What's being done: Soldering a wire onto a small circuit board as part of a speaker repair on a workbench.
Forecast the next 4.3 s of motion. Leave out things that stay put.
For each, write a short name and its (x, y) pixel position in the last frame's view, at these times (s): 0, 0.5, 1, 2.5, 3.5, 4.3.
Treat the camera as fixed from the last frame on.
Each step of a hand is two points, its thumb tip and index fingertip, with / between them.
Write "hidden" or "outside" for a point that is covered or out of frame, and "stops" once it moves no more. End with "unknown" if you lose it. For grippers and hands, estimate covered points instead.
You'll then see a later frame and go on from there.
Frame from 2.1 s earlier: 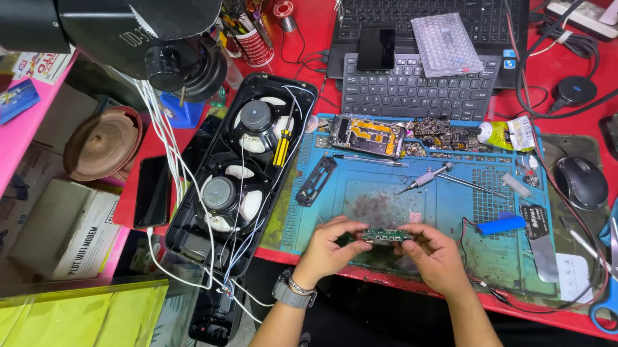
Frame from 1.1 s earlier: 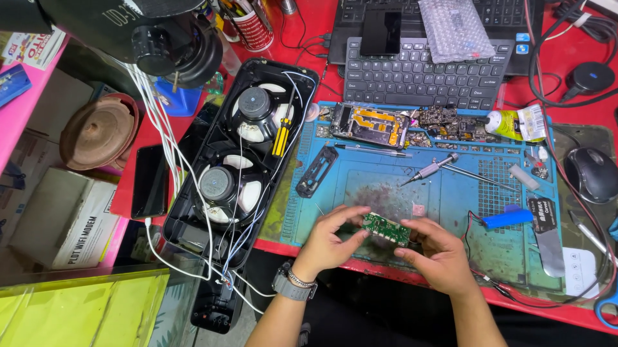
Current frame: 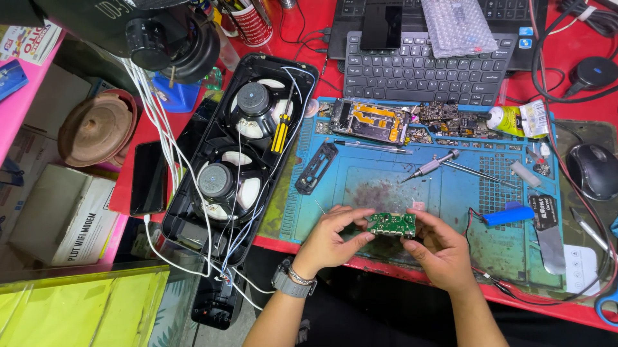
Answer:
left hand: (372, 236)/(375, 212) (372, 237)/(375, 221) (369, 234)/(375, 214) (367, 232)/(367, 212) (370, 235)/(362, 233) (367, 233)/(363, 226)
right hand: (407, 244)/(408, 214) (410, 237)/(409, 221) (406, 243)/(410, 225) (404, 246)/(408, 221) (409, 240)/(402, 228) (405, 245)/(404, 228)

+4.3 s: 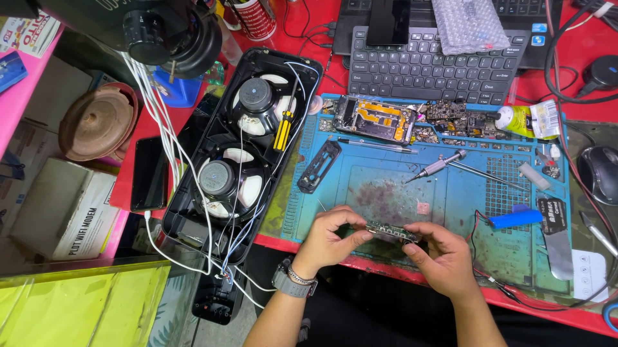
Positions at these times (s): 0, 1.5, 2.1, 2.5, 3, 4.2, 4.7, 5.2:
small green circuit board: (392, 233) (389, 228) (390, 228) (389, 228) (400, 229) (396, 222) stops
left hand: (370, 234)/(366, 227) (368, 232)/(370, 213) (369, 231)/(371, 214) (373, 220)/(380, 207) (381, 222)/(385, 204) (379, 215)/(381, 200) (375, 213)/(375, 201) (376, 212)/(376, 206)
right hand: (408, 247)/(407, 229) (401, 248)/(408, 224) (401, 245)/(408, 225) (382, 255)/(405, 236) (428, 282)/(434, 279) (508, 282)/(513, 262) unknown

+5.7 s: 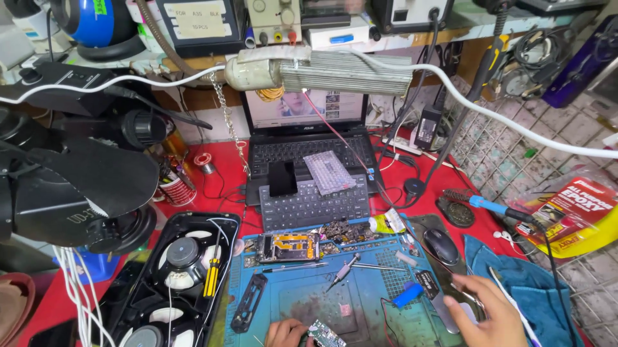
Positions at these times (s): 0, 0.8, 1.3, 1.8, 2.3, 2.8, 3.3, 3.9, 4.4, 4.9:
left hand: (311, 338)/(310, 330) (311, 340)/(308, 331) (311, 335)/(310, 329) (309, 334)/(308, 323) outside/(313, 320) outside/(316, 307) outside/(319, 311) outside/(306, 328) (310, 345)/(307, 334) (307, 342)/(306, 337)
right hand: (449, 299)/(453, 277) (433, 47)/(446, 50) unknown

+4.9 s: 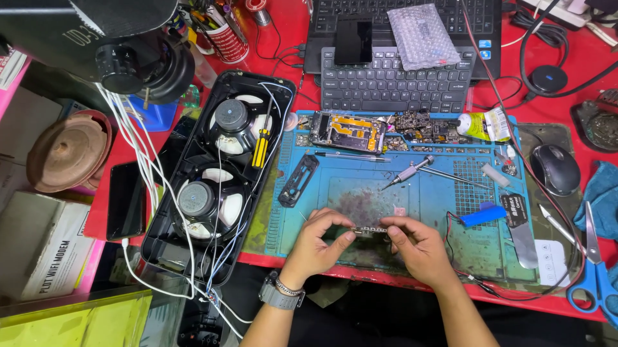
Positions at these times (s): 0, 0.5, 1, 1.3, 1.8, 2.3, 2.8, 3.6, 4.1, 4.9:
left hand: (354, 235)/(352, 229) (355, 235)/(352, 228) (354, 233)/(352, 222) (361, 240)/(355, 213) (361, 240)/(360, 216) (360, 239)/(358, 215) (360, 242)/(358, 216) (366, 240)/(360, 214) (360, 240)/(359, 214) (362, 240)/(363, 218)

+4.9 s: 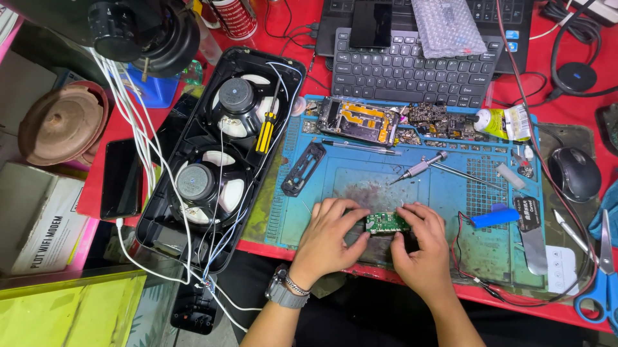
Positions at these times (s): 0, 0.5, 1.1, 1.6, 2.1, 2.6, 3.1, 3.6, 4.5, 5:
small green circuit board: (387, 223) (385, 223) (385, 222) (385, 223) (386, 225) (387, 226) (387, 226) (384, 221) (383, 219) (369, 210)
left hand: (366, 236)/(369, 213) (365, 236)/(369, 215) (365, 237)/(368, 213) (366, 236)/(368, 215) (366, 235)/(369, 217) (366, 235)/(369, 218) (366, 235)/(369, 219) (365, 235)/(366, 216) (371, 228)/(382, 205) (370, 227)/(362, 201)
right hand: (400, 234)/(397, 210) (394, 233)/(393, 212) (395, 233)/(393, 213) (395, 232)/(393, 213) (395, 233)/(394, 212) (395, 234)/(393, 215) (394, 234)/(395, 217) (396, 233)/(398, 208) (530, 243)/(556, 220) outside

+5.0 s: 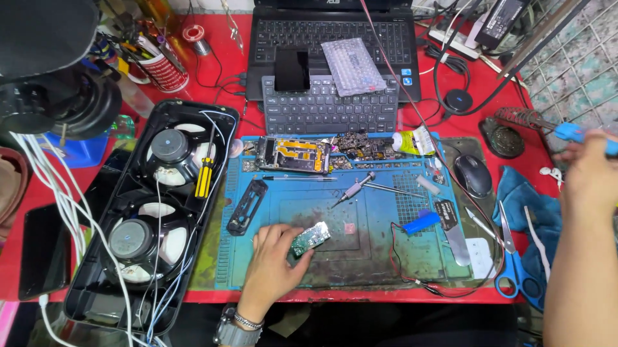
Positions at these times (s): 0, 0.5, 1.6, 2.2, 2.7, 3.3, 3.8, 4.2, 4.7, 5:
blue-handled soldering iron: (575, 133) (560, 164) (533, 199) (360, 279) (347, 275) (349, 266) (352, 262) stops
left hand: (312, 254)/(303, 230) (309, 254)/(303, 232) (305, 253)/(298, 233) (300, 249)/(294, 229) stops
right hand: (590, 138)/(586, 135) (576, 164)/(576, 162) (556, 229)/(540, 205) (368, 289)/(378, 270) (353, 289)/(358, 275) stops

